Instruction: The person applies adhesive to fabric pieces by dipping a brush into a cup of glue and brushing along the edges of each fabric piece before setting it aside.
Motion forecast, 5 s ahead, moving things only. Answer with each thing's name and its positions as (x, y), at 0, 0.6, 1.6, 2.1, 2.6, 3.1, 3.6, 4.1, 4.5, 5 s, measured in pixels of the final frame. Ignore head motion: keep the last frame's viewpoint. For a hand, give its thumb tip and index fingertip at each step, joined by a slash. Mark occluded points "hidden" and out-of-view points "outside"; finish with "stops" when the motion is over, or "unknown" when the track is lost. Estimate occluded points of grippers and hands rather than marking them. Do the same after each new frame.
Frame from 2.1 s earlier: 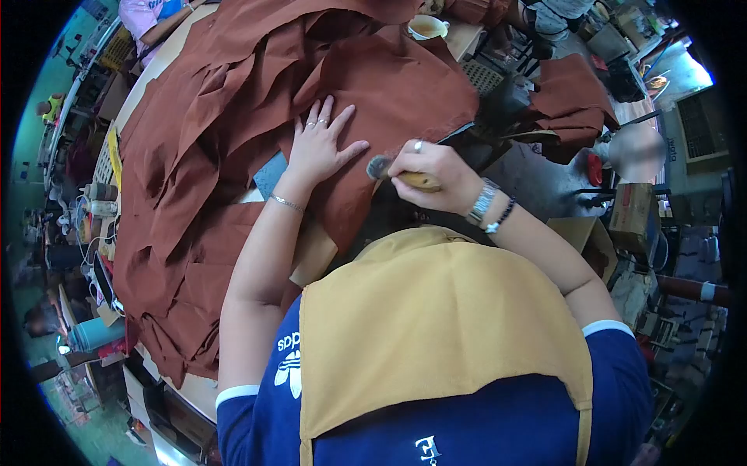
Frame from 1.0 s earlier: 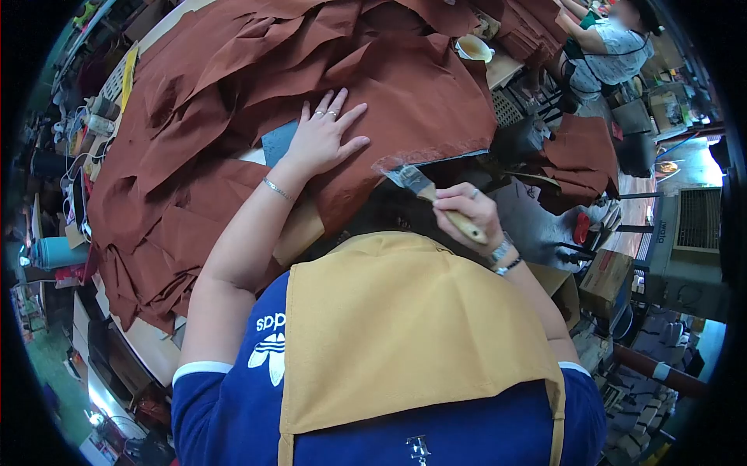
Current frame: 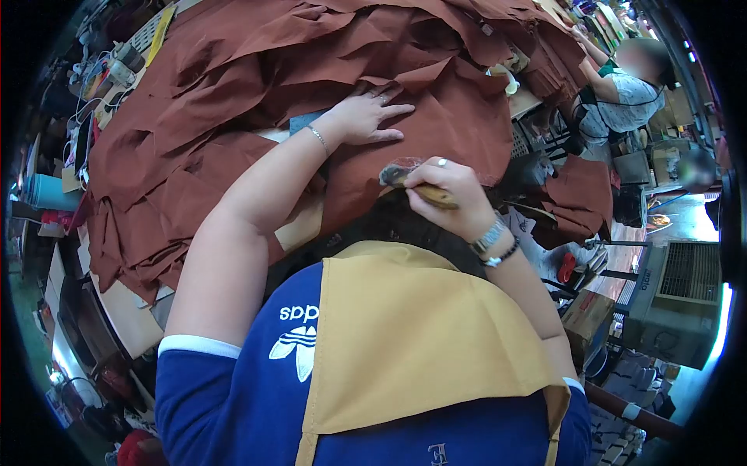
wooden-handled glue brush: (416, 184) (468, 198) (540, 118) (471, 107) (437, 114) (418, 136) (458, 107) (462, 88) (502, 62) (509, 81)
rust-brown fabric piece: (426, 140) (418, 138) (286, 29) stops
rust-brown fabric piece: hidden (220, 200) (220, 200) (219, 204) (215, 229) (330, 265) (453, 232) (508, 231) (479, 198) (619, 233)
left hand: (401, 137)/(411, 105) (381, 119)/(362, 105) (286, 97)/(245, 87) (190, 223)/(173, 235) (222, 210)/(218, 203) (364, 215)/(363, 206) (314, 163)/(328, 151) (357, 169)/(362, 148) (379, 220)/(372, 195) (405, 189)/(397, 141)
right hand: (419, 195)/(421, 182) (467, 205)/(468, 195) (541, 121)/(539, 114) (456, 116)/(448, 112) (404, 174)/(428, 139) (403, 202)/(421, 167) (421, 185)/(445, 133) (432, 125)/(449, 105) (470, 94)/(489, 85) (483, 125)/(498, 112)

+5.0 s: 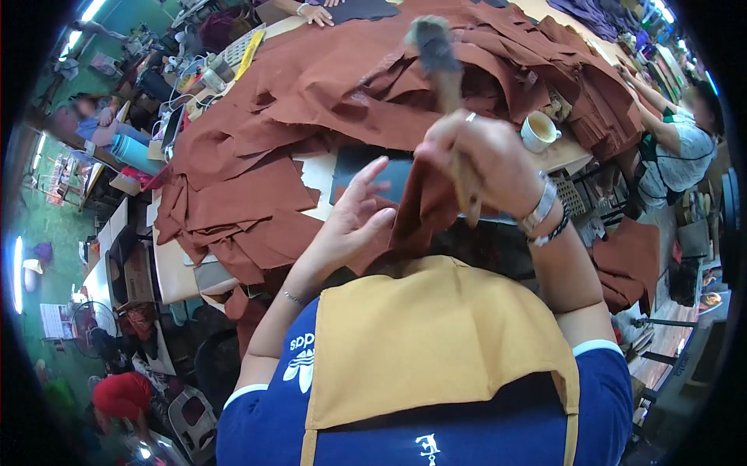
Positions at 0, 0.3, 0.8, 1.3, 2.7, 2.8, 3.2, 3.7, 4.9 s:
wooden-handled glue brush: (452, 114) (426, 150) (652, 150) (600, 205) (589, 177) (576, 152) (577, 135) (546, 199) (559, 118)
rust-brown fabric piece: (420, 210) (400, 218) (462, 170) (508, 230) (478, 196) (476, 182) (469, 183) (470, 185) (461, 168)
left hand: (391, 210)/(393, 171) (405, 224)/(407, 211) (336, 240)/(322, 236) (504, 240)/(525, 209) (402, 165)/(399, 157) (415, 141)/(412, 134) (428, 181)/(425, 149) (403, 184)/(400, 178) (452, 197)/(440, 160)
right hand: (429, 154)/(438, 142) (426, 209)/(420, 202) (602, 141)/(628, 161) (531, 246)/(552, 253) (563, 186)/(568, 183) (557, 160)/(562, 160) (566, 142)/(570, 136) (522, 192)/(541, 195) (552, 124)/(553, 116)

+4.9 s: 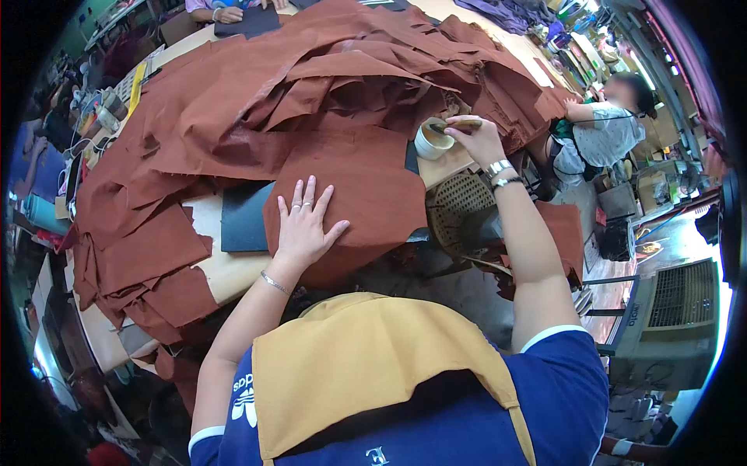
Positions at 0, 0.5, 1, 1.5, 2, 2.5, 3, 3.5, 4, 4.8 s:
wooden-handled glue brush: (455, 125) (472, 138) (487, 243) (459, 256) (428, 245) (459, 247) (440, 248) (429, 248) (380, 258) (371, 268)
rust-brown fabric piece: (350, 192) (347, 200) (350, 203) (354, 207) (357, 202) (374, 200) (354, 197) (349, 198) stops
right hand: (448, 132)/(449, 123) (464, 139)/(466, 131) (487, 245)/(487, 235) (460, 258)/(464, 253) (424, 247)/(428, 240) (451, 249)/(455, 242) (438, 253)/(439, 246) (423, 249)/(426, 243) (376, 261)/(379, 254) (367, 269)/(365, 262)

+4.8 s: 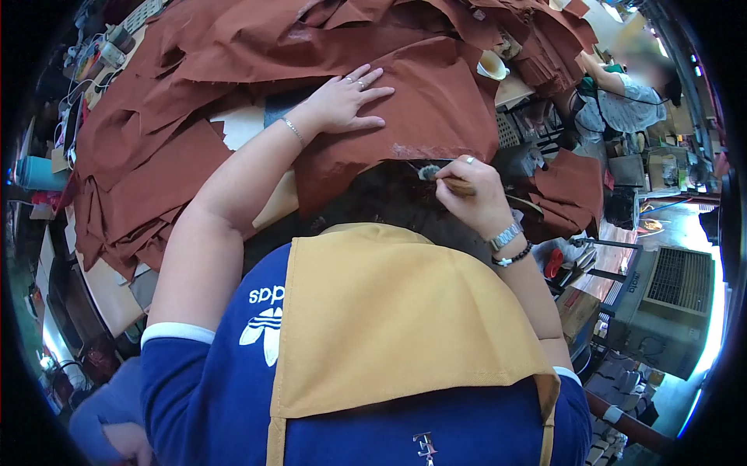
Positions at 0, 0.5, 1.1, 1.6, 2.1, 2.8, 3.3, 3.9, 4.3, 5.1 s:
wooden-handled glue brush: (447, 179) (481, 166) (436, 190) (434, 178) (389, 164) (392, 173) (379, 189) (539, 243) (553, 259) (537, 199)
rust-brown fabric piece: (409, 111) (407, 113) (408, 112) (409, 110) (413, 115) (412, 115) (413, 115) (438, 118) (431, 41) (229, 36)
right hand: (442, 181)/(442, 173) (490, 164)/(479, 157) (435, 208)/(430, 193) (426, 185)/(423, 172) (390, 173)/(384, 162) (391, 186)/(382, 177) (387, 200)/(376, 193) (533, 239)/(537, 235) (555, 254)/(554, 247) (540, 201)/(542, 195)

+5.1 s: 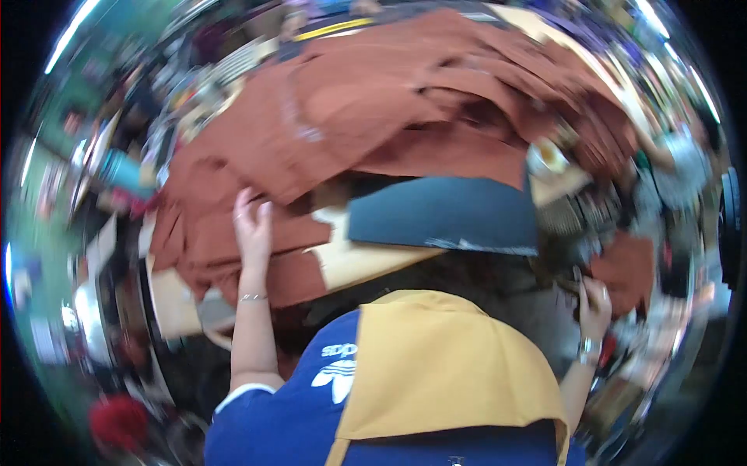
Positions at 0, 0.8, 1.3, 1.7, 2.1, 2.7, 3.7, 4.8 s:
wooden-handled glue brush: (581, 287) (600, 286) (612, 285) (457, 227) (534, 187) (544, 152) (614, 252) (469, 163)
rust-brown fabric piece: (274, 227) (238, 233) (230, 230) (339, 239) (392, 246) (310, 230) (564, 244) (402, 266)
left hand: (265, 204)/(247, 189) (245, 227)/(224, 213) (315, 212)/(309, 207) (401, 271)/(399, 257) (302, 269)/(301, 261) (167, 187)/(172, 181) (537, 237)/(541, 215) (279, 234)/(269, 228)
right hand: (584, 288)/(586, 283) (577, 330)/(583, 327) (591, 285)/(601, 280) (451, 258)/(450, 246) (508, 222)/(515, 210) (512, 166)/(525, 154) (567, 269)/(581, 269) (458, 186)/(462, 175)

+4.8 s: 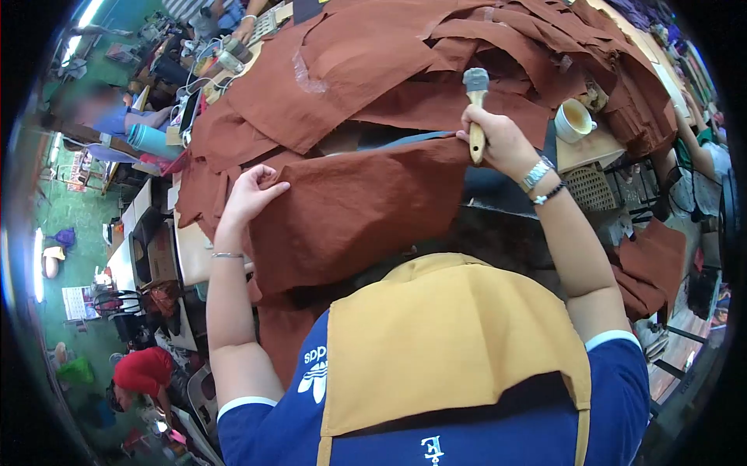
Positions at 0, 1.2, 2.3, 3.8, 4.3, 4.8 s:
wooden-handled glue brush: (476, 114) (498, 128) (514, 155) (608, 322) (574, 284) (551, 239)
rust-brown fabric piece: (356, 210) (382, 201) (406, 204) (580, 284) (528, 256) (512, 258)
left hand: (285, 183)/(278, 178) (425, 235)/(422, 191) (358, 195)/(358, 173) (563, 270)/(570, 259) (526, 240)/(541, 246) (503, 242)/(528, 243)
right hand: (465, 138)/(469, 126) (483, 159)/(489, 137) (474, 210)/(498, 178) (573, 310)/(588, 319) (534, 294)/(561, 289) (512, 272)/(540, 250)

